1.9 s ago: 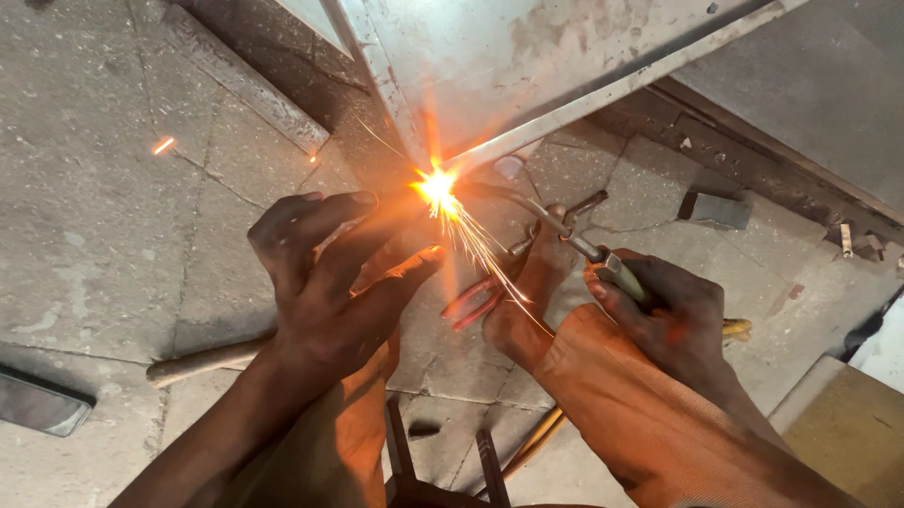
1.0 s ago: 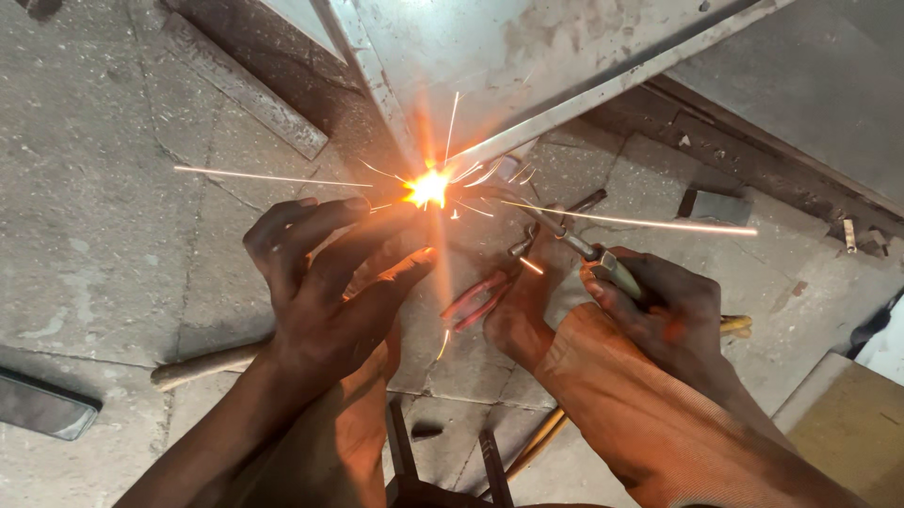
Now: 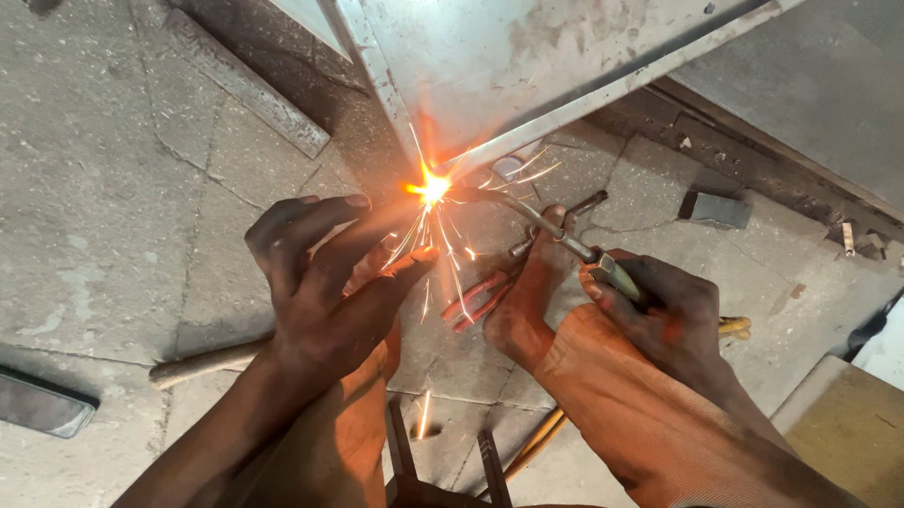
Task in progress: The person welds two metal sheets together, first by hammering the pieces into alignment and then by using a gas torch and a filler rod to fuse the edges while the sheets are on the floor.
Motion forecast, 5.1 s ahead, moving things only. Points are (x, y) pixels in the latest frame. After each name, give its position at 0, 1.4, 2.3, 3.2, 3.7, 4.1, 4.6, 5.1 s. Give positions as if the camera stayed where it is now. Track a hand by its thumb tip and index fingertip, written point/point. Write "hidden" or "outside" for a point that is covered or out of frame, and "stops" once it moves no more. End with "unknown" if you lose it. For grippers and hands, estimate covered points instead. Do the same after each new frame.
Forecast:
gas welding torch: (588, 254) (589, 254) (589, 254) (602, 248) (613, 256) (598, 254) (596, 256) (600, 262)
thin filler rod: hidden hidden hidden (333, 203) (334, 207) (335, 210) (337, 215) (395, 217)
left hand: (432, 273)/(415, 264) (428, 267)/(402, 272) (384, 249)/(368, 248) (307, 241)/(297, 229) (298, 204)/(291, 195) (292, 208)/(287, 208) (301, 244)/(295, 236) (366, 259)/(353, 261)
right hand: (593, 287)/(602, 259) (594, 289)/(603, 258) (595, 295)/(605, 263) (599, 311)/(606, 295) (606, 301)/(605, 307) (605, 293)/(614, 291) (597, 289)/(612, 266) (592, 291)/(610, 257)

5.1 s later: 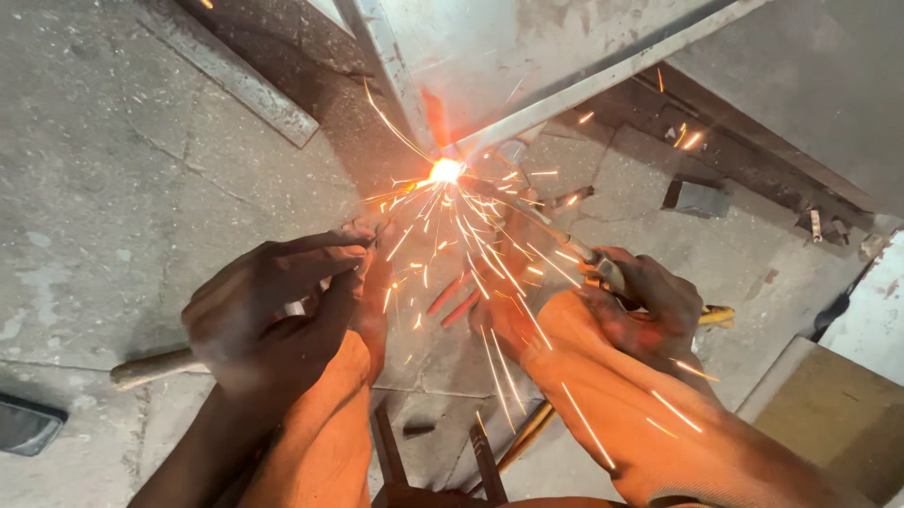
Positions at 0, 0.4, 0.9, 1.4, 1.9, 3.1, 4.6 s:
gas welding torch: (589, 257) (580, 257) (579, 258) (580, 260) (609, 266) (567, 279) hidden
thin filler rod: (388, 212) (408, 215) (410, 216) (407, 214) (444, 196) (440, 209) (425, 218)
left hand: (357, 255)/(344, 258) (373, 249)/(366, 249) (378, 247)/(375, 247) (376, 245)/(352, 269) (424, 233)/(400, 251) (410, 240)/(395, 257) (377, 243)/(385, 242)
right hand: (581, 287)/(600, 253) (563, 303)/(580, 270) (565, 301)/(585, 267) (565, 313)/(573, 284) (559, 322)/(569, 292) (559, 332)/(575, 305) unknown

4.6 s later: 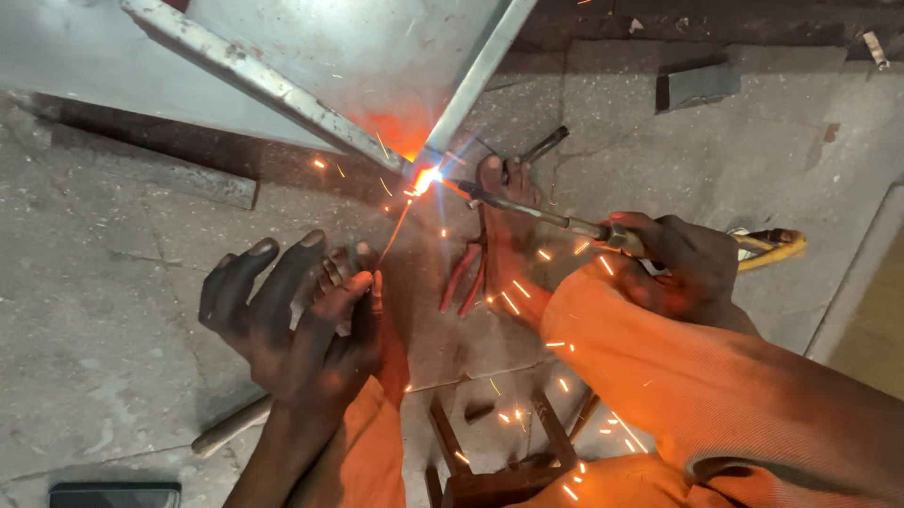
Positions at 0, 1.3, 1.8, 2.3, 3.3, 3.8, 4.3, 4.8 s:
thin filler rod: (394, 234) (397, 231) (406, 236) (405, 244) (407, 253) (405, 251) (408, 258) (408, 259)
left hand: (361, 273)/(360, 275) (368, 278)/(361, 282) (381, 271)/(370, 282) (392, 281)/(376, 286) (401, 279)/(367, 317) (397, 276)/(370, 299) stops

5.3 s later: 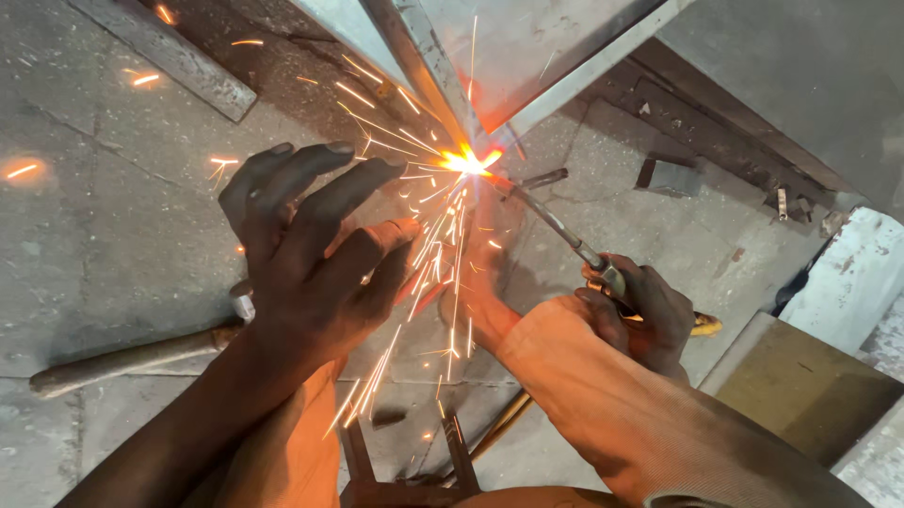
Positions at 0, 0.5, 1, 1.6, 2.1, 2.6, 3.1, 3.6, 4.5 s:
gas welding torch: hidden hidden hidden (596, 257) (656, 216) (811, 152) (602, 178) (554, 194) (551, 193)
rimmed sheet metal panel: (513, 45) (513, 45) (513, 45) (513, 45) (513, 45) outside hidden outside outside
left hand: (419, 222)/(380, 244) (419, 225)/(378, 251) (423, 220)/(381, 240) (313, 156)/(304, 159) (246, 102)/(232, 88) outside outside outside (745, 103)/outside

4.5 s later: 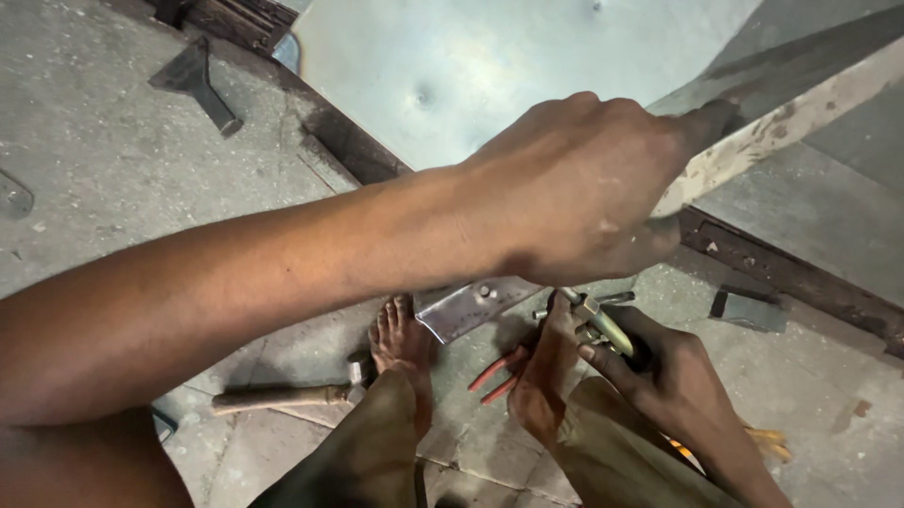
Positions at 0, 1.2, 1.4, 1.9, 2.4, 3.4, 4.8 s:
gas welding torch: (581, 303) (576, 293) stops
rimmed sheet metal panel: (692, 176) (690, 183) (685, 178) (672, 169) (670, 160) (682, 158) (671, 160)
left hand: (659, 235)/(731, 93) (659, 244)/(737, 127) (656, 240)/(724, 128) (660, 222)/(740, 116) (650, 221)/(716, 126) (675, 215)/(717, 122) (659, 201)/(683, 147)
right hand: (585, 350)/(598, 309) (583, 345)/(604, 323) (583, 344)/(601, 320) (579, 344)/(605, 330) (583, 343)/(598, 316) (589, 329)/(595, 312) (588, 334)/(596, 310)

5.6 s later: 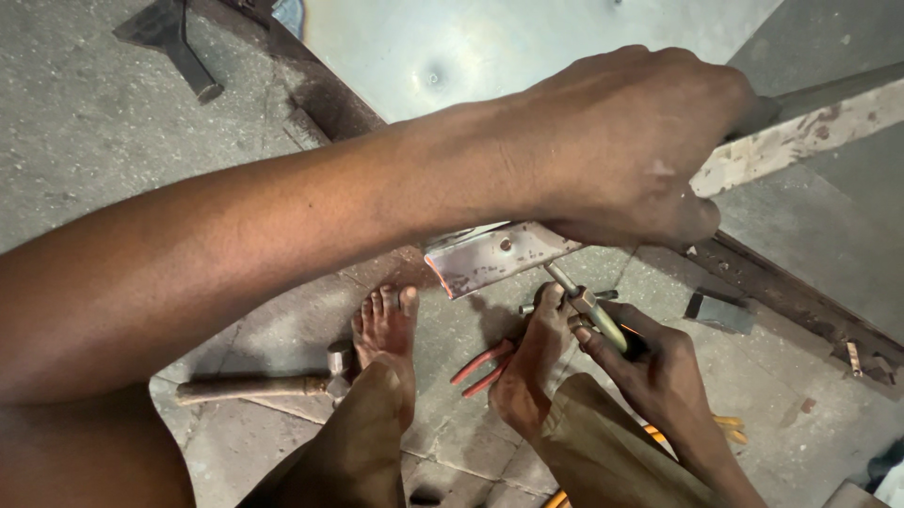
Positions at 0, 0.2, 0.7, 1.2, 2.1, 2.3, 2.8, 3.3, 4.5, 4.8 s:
rimmed sheet metal panel: (706, 169) (707, 169) (705, 169) (702, 168) (712, 187) (710, 185) (710, 185) (711, 186) (724, 166) (723, 161)
left hand: (693, 212)/(727, 156) (691, 210)/(728, 149) (695, 214)/(730, 152) (689, 210)/(731, 148) (683, 227)/(706, 172) (682, 227)/(702, 171) (685, 224)/(701, 169) (699, 242)/(710, 156) (727, 217)/(751, 144) (723, 216)/(761, 122)

